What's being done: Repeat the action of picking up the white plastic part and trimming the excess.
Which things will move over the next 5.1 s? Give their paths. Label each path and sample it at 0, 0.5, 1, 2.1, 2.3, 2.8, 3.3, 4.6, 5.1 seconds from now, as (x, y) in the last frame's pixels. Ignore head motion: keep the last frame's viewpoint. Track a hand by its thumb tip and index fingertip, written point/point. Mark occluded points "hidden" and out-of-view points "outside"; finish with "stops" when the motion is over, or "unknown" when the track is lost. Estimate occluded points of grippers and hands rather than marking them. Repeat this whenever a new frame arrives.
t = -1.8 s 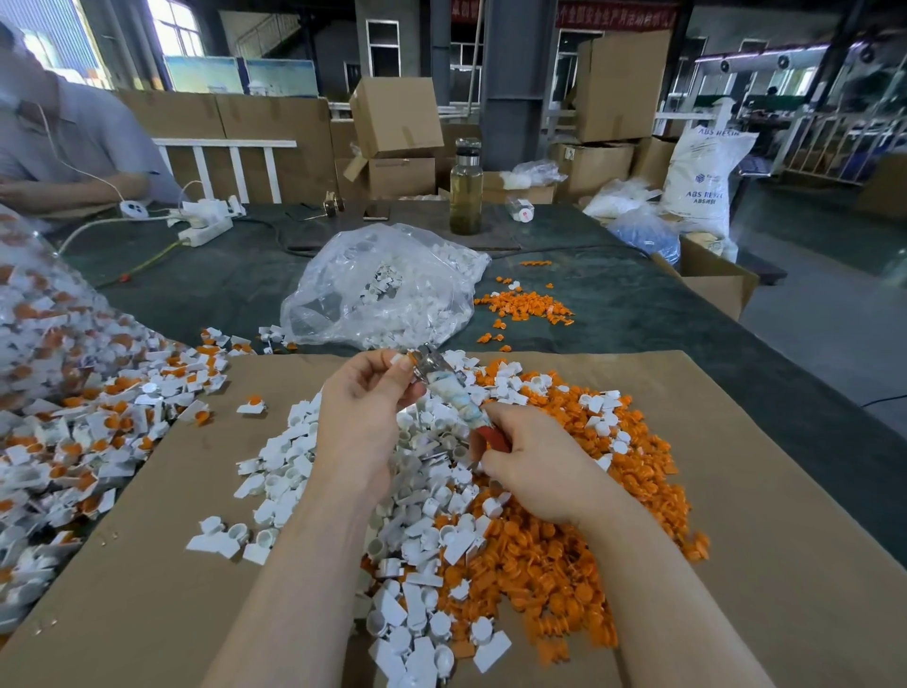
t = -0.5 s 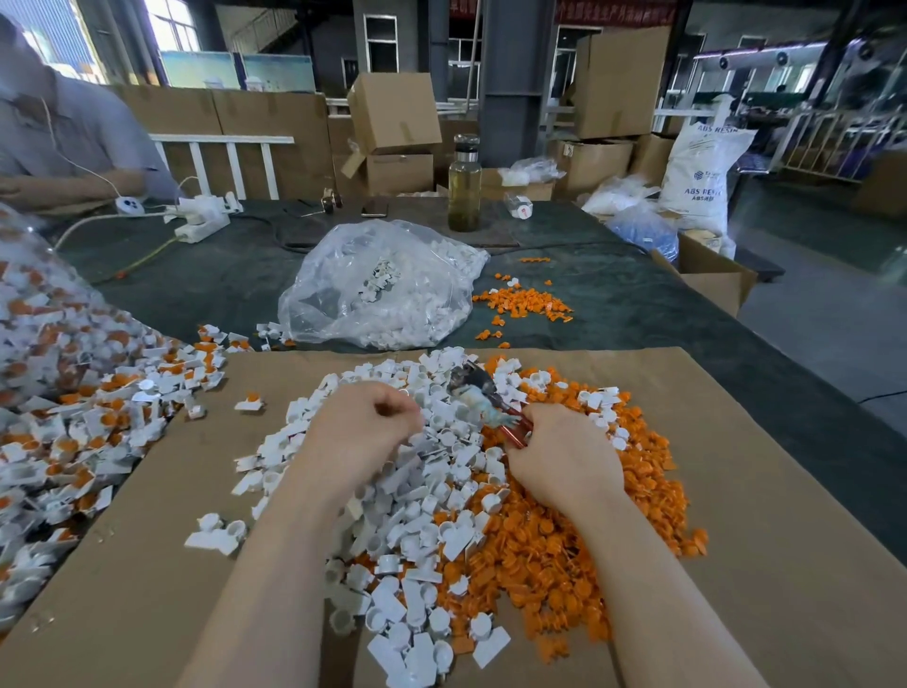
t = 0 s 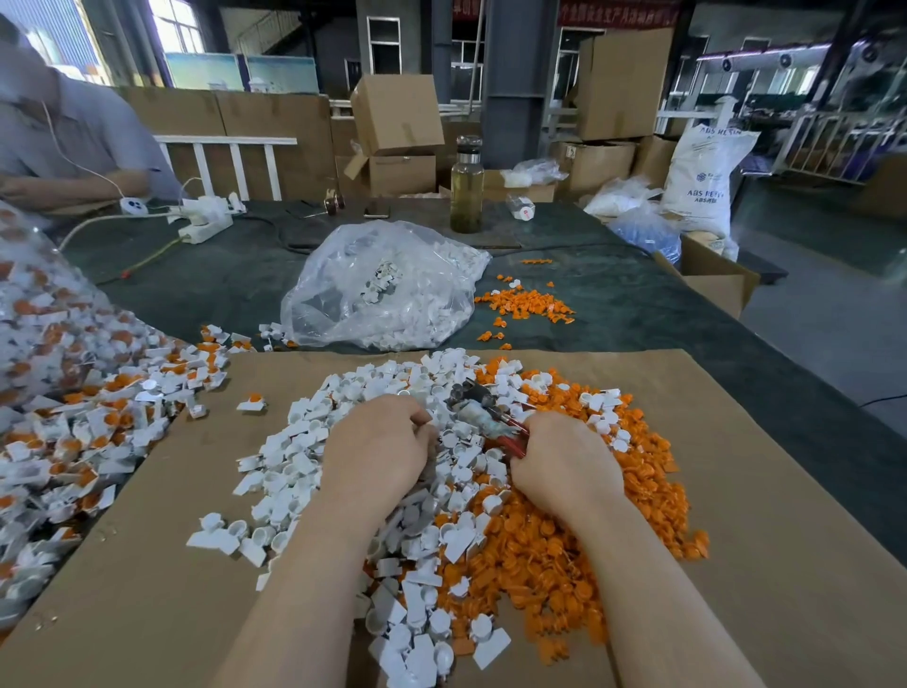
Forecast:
red-handled pliers wrapped in tape: (486, 416) (491, 403) (532, 337) (501, 341) (506, 337) (512, 328) (506, 327) (499, 343) (482, 389)
white plastic part with orange insert: hidden (444, 408) (481, 396) (487, 388) (483, 391) (484, 381) (486, 383) (458, 368) (427, 355)
left hand: (430, 415)/(430, 415) (452, 401)/(448, 404) (484, 396)/(475, 397) (484, 387)/(471, 391) (480, 389)/(467, 390) (482, 383)/(479, 383) (488, 383)/(487, 384) (456, 369)/(452, 371) (426, 358)/(428, 360)
right hand: (516, 446)/(527, 449) (510, 426)/(534, 438) (499, 370)/(510, 397) (489, 399)/(492, 374) (492, 394)/(500, 365) (493, 380)/(519, 355) (496, 381)/(511, 358) (487, 401)/(486, 392) (478, 453)/(498, 440)

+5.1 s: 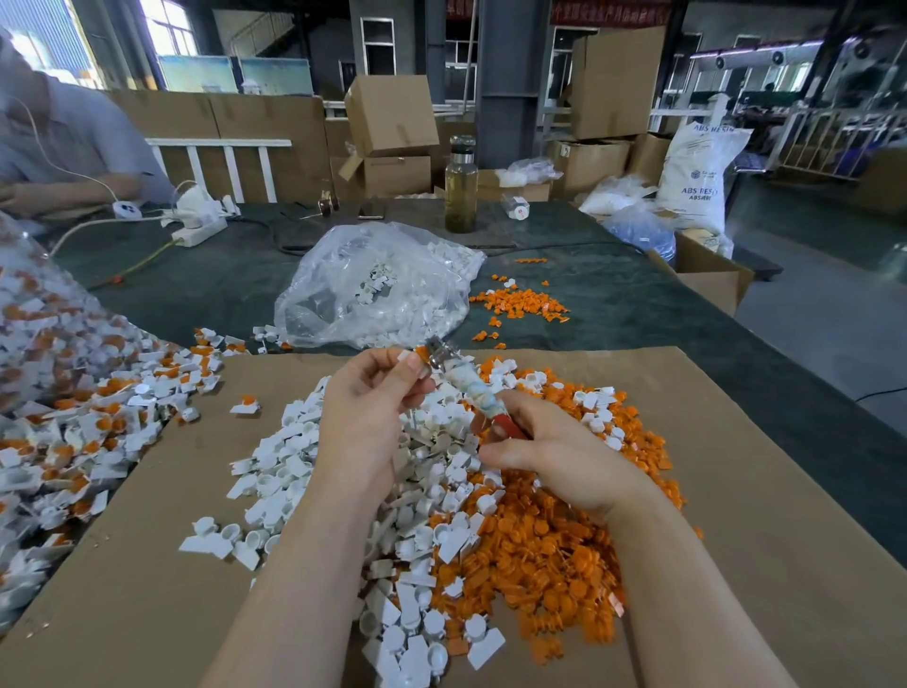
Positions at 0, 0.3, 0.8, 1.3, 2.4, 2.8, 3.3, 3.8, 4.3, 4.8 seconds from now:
red-handled pliers wrapped in tape: (475, 389) (469, 395) (465, 395) (505, 368) (476, 414) (490, 395) (497, 372) (514, 342) (523, 335) (526, 331)
white plastic part with orange insert: (418, 355) (413, 357) (385, 356) (199, 416) (192, 421) stops
left hand: (418, 358)/(420, 360) (414, 359)/(416, 361) (385, 359)/(385, 356) (202, 427)/(208, 414) (404, 418)/(406, 407) (407, 425)/(417, 415) (438, 398)/(439, 390) (444, 395)/(459, 380) (462, 407)/(464, 392) (461, 381)/(457, 380)
right hand: (471, 452)/(491, 439) (471, 456)/(469, 445) (472, 449)/(476, 443) (505, 407)/(511, 421) (497, 443)/(502, 441) (500, 418)/(518, 424) (492, 406)/(504, 406) (482, 396)/(496, 396) (485, 389)/(490, 390) (489, 377)/(491, 372)

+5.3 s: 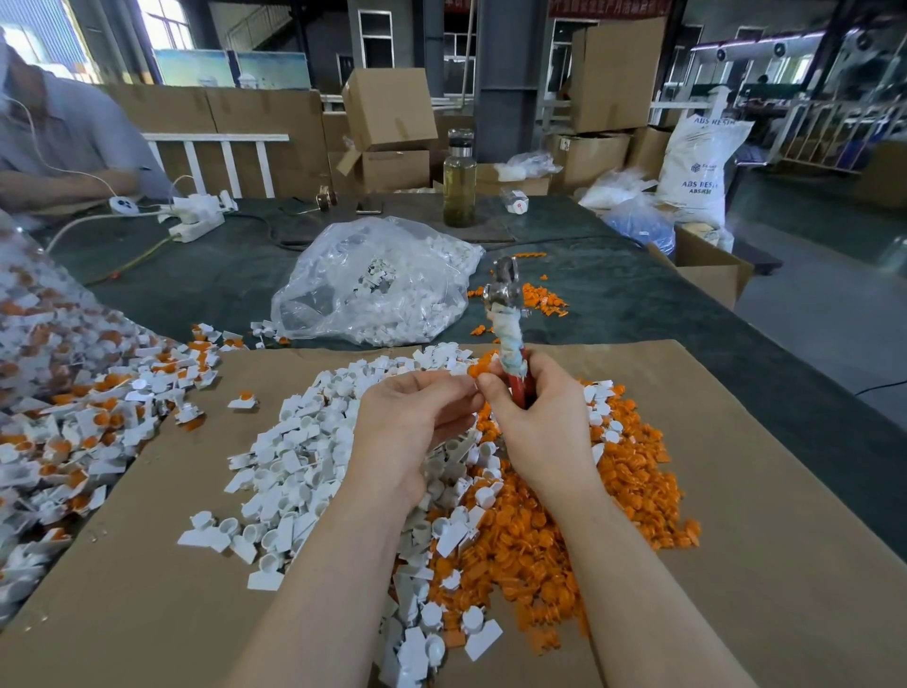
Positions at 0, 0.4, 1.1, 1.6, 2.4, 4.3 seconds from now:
red-handled pliers wrapped in tape: (509, 326) (514, 325) (486, 337) (484, 340) (477, 387) (490, 410)
white plastic part with orange insert: (472, 383) (474, 378) (469, 373) (450, 370) (419, 357) (206, 421)
left hand: (475, 383)/(468, 383) (479, 381)/(470, 381) (466, 374)/(458, 378) (449, 370)/(448, 372) (418, 358)/(417, 360) (316, 362)/(312, 357)
right hand: (479, 369)/(488, 366) (483, 368)/(493, 363) (481, 383)/(477, 373) (476, 390)/(475, 386) (476, 452)/(472, 436) (503, 441)/(521, 450)

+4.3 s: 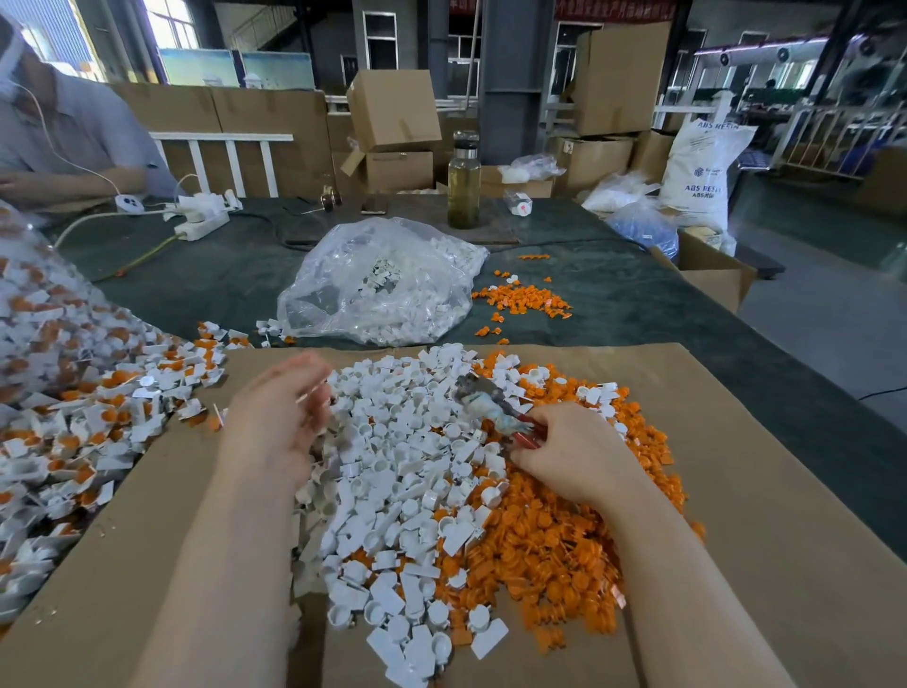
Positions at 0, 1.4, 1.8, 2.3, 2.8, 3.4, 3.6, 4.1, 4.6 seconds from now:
red-handled pliers wrapped in tape: (496, 410) (525, 340) (523, 335) (538, 333) (523, 329) (511, 331) (512, 330) (497, 335) (492, 383)
white plastic part with orange insert: hidden (483, 400) (488, 392) (480, 385) (477, 378) (482, 369) (483, 369) (474, 369) (440, 354)
left hand: (324, 360)/(320, 355) (475, 389)/(479, 386) (485, 392)/(482, 377) (483, 386)/(473, 382) (480, 385)/(467, 373) (485, 372)/(480, 361) (484, 373)/(484, 363) (468, 369)/(467, 368) (435, 355)/(435, 349)
right hand: (509, 441)/(526, 450) (504, 388)/(499, 384) (499, 384)/(494, 388) (510, 373)/(504, 375) (498, 370)/(498, 363) (490, 372)/(500, 363) (493, 369)/(501, 363) (487, 381)/(483, 379) (488, 446)/(485, 432)

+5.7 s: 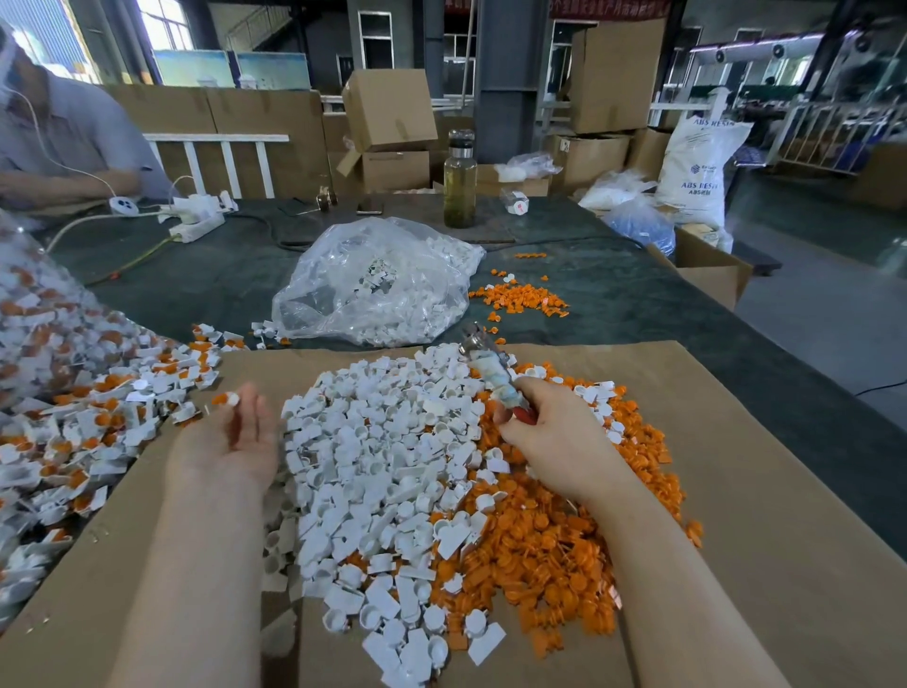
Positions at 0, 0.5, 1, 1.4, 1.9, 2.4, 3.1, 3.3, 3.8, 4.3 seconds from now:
red-handled pliers wrapped in tape: (496, 374) (504, 377) (491, 405) (482, 413) (505, 372) (496, 352) (495, 338) (497, 336) (507, 334) (510, 330)
white plastic part with orange insert: hidden hidden hidden hidden (434, 385) (434, 381) (457, 383) (461, 381) (465, 380) (475, 374)
left hand: (236, 403)/(241, 393) (222, 394)/(225, 387) (389, 414)/(363, 400) (391, 412)/(404, 397) (437, 370)/(434, 378) (432, 378)/(432, 374) (455, 378)/(448, 379) (460, 379)/(450, 378) (467, 379)/(456, 376) (479, 377)/(473, 375)
right hand: (502, 415)/(505, 424) (508, 411)/(515, 428) (500, 430)/(514, 430) (497, 437)/(510, 437) (495, 401)/(510, 414) (491, 394)/(492, 386) (477, 380)/(482, 368) (478, 379)/(484, 364) (483, 374)/(493, 361) (486, 373)/(497, 363)

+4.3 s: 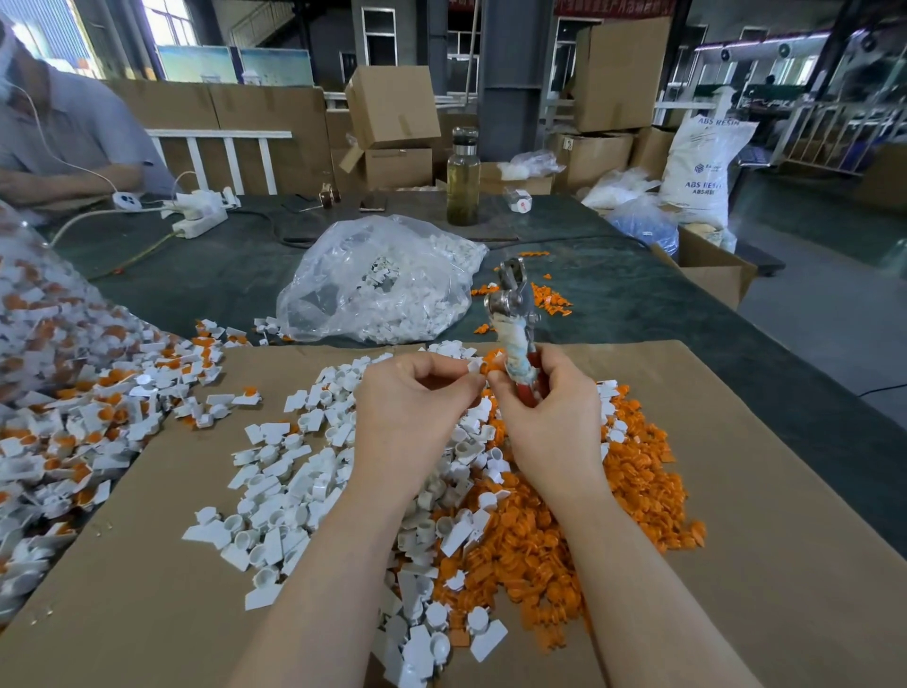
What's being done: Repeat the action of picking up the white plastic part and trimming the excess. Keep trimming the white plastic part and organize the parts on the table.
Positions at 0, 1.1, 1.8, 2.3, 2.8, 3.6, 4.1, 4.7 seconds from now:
red-handled pliers wrapped in tape: (514, 328) (505, 330) (499, 331) (506, 330) (508, 340) (473, 386) (485, 374) (523, 353)
white plastic part with orange insert: (479, 372) (481, 378) (469, 370) (474, 367) (450, 358) (426, 349) (311, 349) hidden
left hand: (483, 375)/(477, 372) (480, 383)/(484, 384) (467, 362)/(461, 369) (470, 366)/(463, 369) (445, 358)/(443, 361) (428, 354)/(426, 354) (320, 357)/(316, 350) (183, 437)/(192, 417)
right hand: (490, 371)/(501, 361) (489, 381)/(499, 370) (486, 380)/(479, 367) (481, 365)/(490, 383) (484, 385)/(488, 395) (485, 443)/(467, 433) (489, 418)/(493, 420) (522, 402)/(528, 405)

